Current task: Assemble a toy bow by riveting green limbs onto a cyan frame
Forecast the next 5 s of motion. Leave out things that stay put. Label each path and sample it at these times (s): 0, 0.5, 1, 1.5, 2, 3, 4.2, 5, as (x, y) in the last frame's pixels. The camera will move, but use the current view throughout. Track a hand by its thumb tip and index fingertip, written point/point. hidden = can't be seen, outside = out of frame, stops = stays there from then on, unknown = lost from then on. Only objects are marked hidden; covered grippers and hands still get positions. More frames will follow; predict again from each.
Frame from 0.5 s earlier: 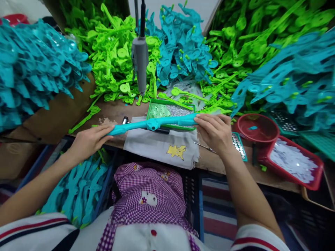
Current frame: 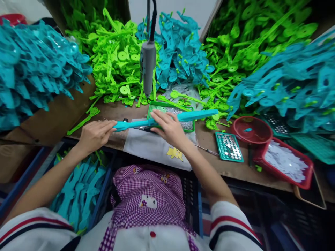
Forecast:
cyan toy bow with green limbs: (151, 122) (151, 123) (153, 125) (155, 127) (154, 133) (59, 211) hidden hidden
left hand: (114, 128)/(117, 124) (95, 129)/(94, 126) (119, 130)/(116, 110) (141, 130)/(140, 126) (132, 137)/(135, 126) (54, 214)/(50, 217) (30, 61)/outside (94, 121)/(96, 121)
right hand: (154, 127)/(150, 117) (150, 123)/(147, 123) (148, 124)/(146, 123) (195, 128)/(191, 123) (206, 148)/(204, 146) (123, 165)/(114, 166) (151, 148)/(147, 148) (142, 138)/(136, 131)

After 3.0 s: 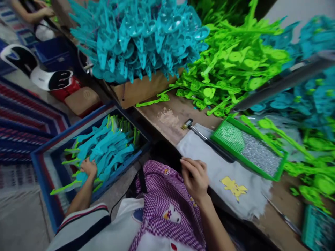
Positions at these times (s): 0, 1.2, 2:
left hand: (94, 157)/(91, 157) (183, 30)/(161, 6) (190, 110)/(189, 110)
right hand: (183, 164)/(179, 161) (233, 171)/(224, 167) (254, 159)/(237, 145)

